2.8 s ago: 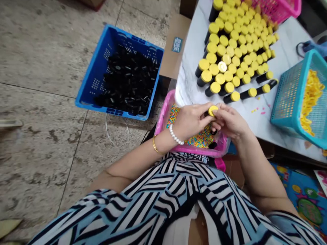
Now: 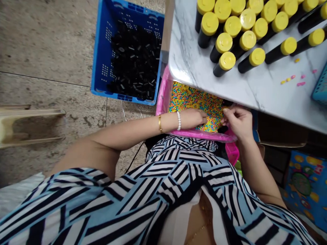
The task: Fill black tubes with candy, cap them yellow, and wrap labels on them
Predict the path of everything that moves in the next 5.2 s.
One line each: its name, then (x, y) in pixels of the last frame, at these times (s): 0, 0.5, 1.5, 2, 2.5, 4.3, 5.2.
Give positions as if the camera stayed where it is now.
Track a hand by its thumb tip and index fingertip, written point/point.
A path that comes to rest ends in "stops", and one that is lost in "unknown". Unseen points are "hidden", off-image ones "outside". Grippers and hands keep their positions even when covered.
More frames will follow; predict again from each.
black tube: (201, 120) (198, 124) (199, 109) (235, 92) (239, 94) (264, 67) (264, 69)
yellow flip cap: (225, 110) hidden hidden (227, 120) (247, 91) (274, 63) (275, 63)
black tube: (223, 129) (223, 129) (223, 129) (223, 129) (223, 129) (222, 129) (210, 129)
left hand: (201, 123)/(202, 124) (197, 127)/(206, 119) (200, 117)/(209, 102) (234, 97)/(242, 82) (238, 97)/(248, 85) (220, 127)/(221, 127) (211, 128)/(213, 128)
right hand: (224, 109)/(227, 118) (214, 114)/(219, 118) (208, 103)/(207, 98) (225, 119)/(224, 119) (252, 83)/(254, 86) (261, 71)/(274, 67) (261, 88)/(263, 89)

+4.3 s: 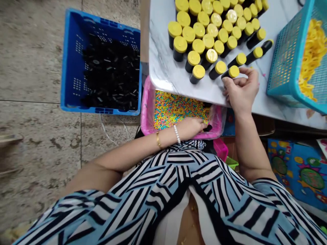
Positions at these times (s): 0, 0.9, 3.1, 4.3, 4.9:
black tube: (207, 128) (199, 130) (183, 123) (190, 119) (186, 114)
yellow flip cap: hidden hidden (198, 104) (195, 126) (196, 114)
left hand: (205, 127)/(205, 126) (197, 129)/(199, 129) (185, 127)/(187, 123) (185, 125)/(189, 120) (186, 121)/(189, 116)
right hand: (226, 78)/(235, 74) (228, 90)/(231, 91) (197, 105)/(198, 106) (195, 124)/(193, 118) (194, 114)/(196, 112)

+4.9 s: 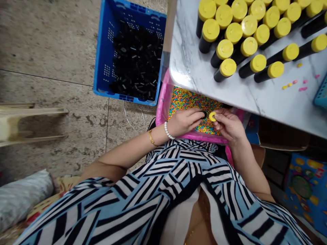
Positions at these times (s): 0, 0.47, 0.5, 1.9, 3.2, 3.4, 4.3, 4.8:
black tube: (202, 115) (202, 118) (202, 119) hidden (193, 97) (194, 66) (200, 68) (200, 68)
yellow flip cap: (213, 116) (207, 116) (207, 118) (207, 116) (198, 90) (199, 56) (204, 58) (204, 58)
left hand: (201, 122)/(204, 117) (205, 122)/(206, 114) (205, 122)/(207, 113) (207, 118)/(213, 105) (210, 99)/(214, 80) (214, 67)/(202, 38) (202, 124)/(201, 119) (197, 120)/(195, 120)
right hand: (212, 116)/(214, 113) (207, 113)/(207, 114) (206, 114)/(206, 115) (205, 112)/(205, 117) (222, 121)/(211, 109) (223, 118)/(217, 111) (219, 110)/(224, 101) (213, 121)/(213, 117)

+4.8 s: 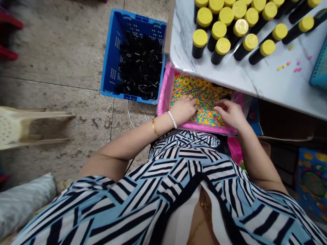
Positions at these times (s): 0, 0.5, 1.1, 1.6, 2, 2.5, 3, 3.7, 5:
black tube: (195, 108) (194, 111) (192, 106) (191, 105) (195, 108) (194, 108) (196, 109) (197, 110) (235, 78)
yellow flip cap: hidden hidden hidden (206, 102) (216, 100) (214, 103) (212, 107) (215, 122) (242, 74)
left hand: (197, 109)/(196, 110) (195, 111)/(195, 109) (188, 108)/(199, 104) (191, 110)/(195, 102) (193, 111)/(203, 105) (193, 112)/(199, 105) (194, 112)/(201, 106) (193, 114)/(202, 107) (236, 81)/(238, 72)
right hand: (213, 107)/(213, 105) (210, 96)/(208, 96) (198, 100)/(196, 98) (206, 102)/(206, 103) (213, 102)/(216, 99) (208, 112)/(205, 112) (201, 109)/(201, 99) (216, 120)/(213, 122) (246, 60)/(253, 71)

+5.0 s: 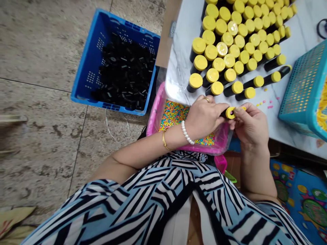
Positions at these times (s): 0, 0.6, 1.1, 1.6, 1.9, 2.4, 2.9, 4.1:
black tube with yellow cap: (215, 89) (215, 89) (215, 89) (215, 89) (215, 89) (215, 89) (224, 89) (226, 87)
black tube: (241, 96) (241, 96) (241, 96) (241, 96) (241, 96) (241, 96) (247, 88) hidden
yellow flip cap: (250, 93) (250, 93) (250, 93) (250, 93) (250, 93) (250, 93) (251, 85) (252, 84)
black tube: (192, 87) (192, 87) (192, 87) (192, 87) (192, 87) (192, 87) (204, 86) (205, 85)
yellow flip cap: (196, 80) (196, 80) (196, 80) (196, 80) (196, 80) (196, 80) (207, 79) (210, 79)
black tube: (225, 114) (224, 113) (223, 113) (223, 116) (222, 114) (228, 108) (235, 94) (236, 94)
yellow flip cap: (231, 113) (236, 109) (232, 111) (230, 113) (229, 112) (236, 106) (242, 92) (245, 91)
cluster of yellow-capped black tubes: (239, 35) (239, 35) (239, 35) (239, 35) (239, 35) (239, 35) (250, 27) (233, 71)
left hand: (226, 117)/(227, 109) (234, 107)/(239, 107) (228, 118)/(235, 105) (229, 118)/(234, 110) (227, 116)/(233, 108) (202, 114)/(189, 92) (211, 93)/(196, 44) (195, 138)/(195, 133)
right hand: (235, 107)/(240, 113) (235, 106)/(239, 109) (244, 107)/(239, 110) (231, 109)/(236, 112) (228, 109)/(236, 110) (225, 109)/(248, 97) (223, 92)/(252, 76) (209, 129)/(209, 124)

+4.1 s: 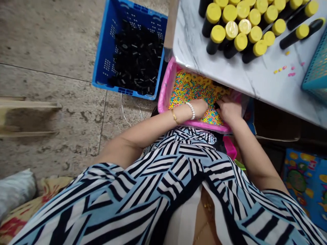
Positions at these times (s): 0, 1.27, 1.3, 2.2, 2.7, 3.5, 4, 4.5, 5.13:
black tube: hidden (195, 106) (196, 106) (205, 108) (197, 111) (197, 111) (196, 107) (196, 115) (191, 106)
left hand: (202, 116)/(202, 112) (197, 112)/(200, 103) (197, 111)/(200, 103) (195, 113)/(199, 107) (197, 113)/(198, 107) (200, 114)/(201, 108) (194, 110)/(195, 111) (193, 116)/(201, 120) (190, 115)/(198, 108)

